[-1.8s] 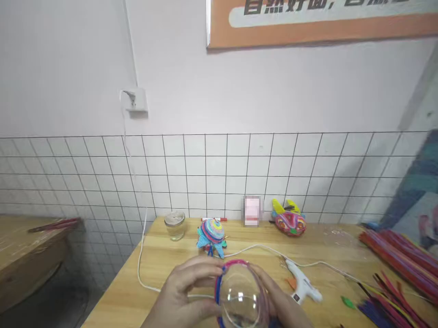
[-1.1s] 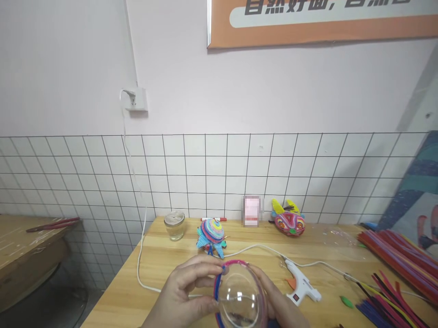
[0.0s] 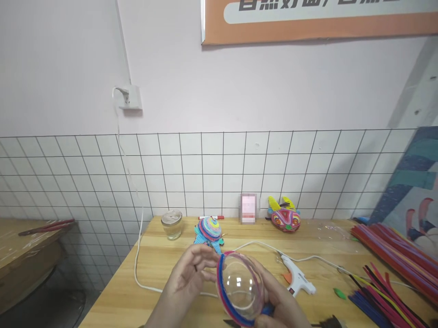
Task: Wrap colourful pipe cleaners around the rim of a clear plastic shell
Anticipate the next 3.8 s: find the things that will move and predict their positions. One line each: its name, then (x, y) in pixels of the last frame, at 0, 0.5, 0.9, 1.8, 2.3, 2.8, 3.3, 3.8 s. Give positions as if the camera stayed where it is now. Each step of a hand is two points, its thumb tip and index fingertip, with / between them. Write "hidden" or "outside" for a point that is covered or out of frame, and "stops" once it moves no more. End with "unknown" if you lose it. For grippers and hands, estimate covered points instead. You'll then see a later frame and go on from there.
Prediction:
clear plastic shell with pink rim: (241, 287) (243, 283) (245, 280) (238, 272) (233, 281) (234, 280) (237, 272) (232, 274)
blue pipe cleaner: (222, 290) (227, 288) (231, 287) (223, 281) (215, 293) (216, 291) (223, 284) (219, 292)
left hand: (203, 265)/(214, 252) (202, 245)/(208, 254) (211, 257)/(203, 251) (197, 247)/(195, 255) (211, 252)/(207, 267) (218, 258)/(234, 256) (215, 255)/(234, 252) (218, 254)/(230, 245)

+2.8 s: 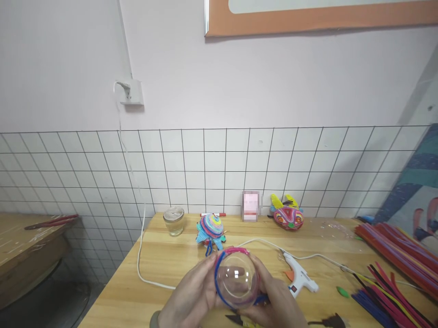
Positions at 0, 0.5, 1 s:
blue pipe cleaner: (219, 288) (225, 280) (221, 289)
left hand: (221, 255)/(237, 253) (218, 252)/(237, 249) (221, 251)/(233, 243)

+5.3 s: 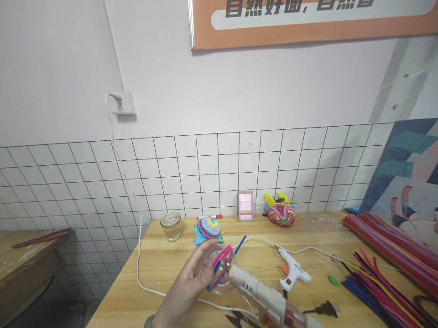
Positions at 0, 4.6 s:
blue pipe cleaner: (231, 255) (239, 281)
left hand: (210, 265)/(218, 241) (210, 254)/(217, 250)

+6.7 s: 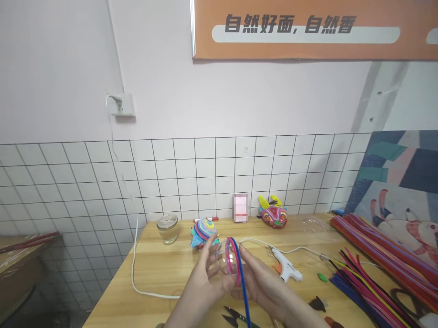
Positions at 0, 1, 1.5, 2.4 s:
clear plastic shell with pink rim: (229, 261) (207, 252) (170, 246) (207, 244)
blue pipe cleaner: (242, 278) (221, 281) (199, 251) (222, 271)
left hand: (230, 273)/(216, 235) (205, 243)/(202, 234) (178, 234)/(171, 230) (211, 248)/(202, 230)
right hand: (237, 243)/(222, 251) (216, 275)/(215, 257) (230, 256)/(230, 255) (221, 260)/(226, 278)

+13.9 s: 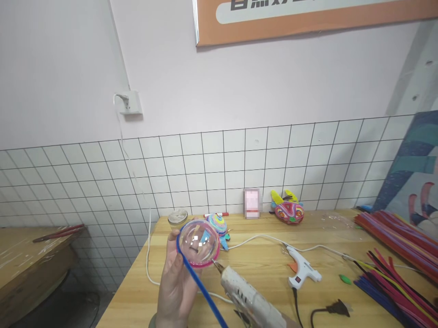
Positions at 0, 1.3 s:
clear plastic shell with pink rim: (199, 243) (208, 247)
blue pipe cleaner: (200, 284) (221, 280)
left hand: (178, 247)/(175, 232) (202, 238)/(198, 227)

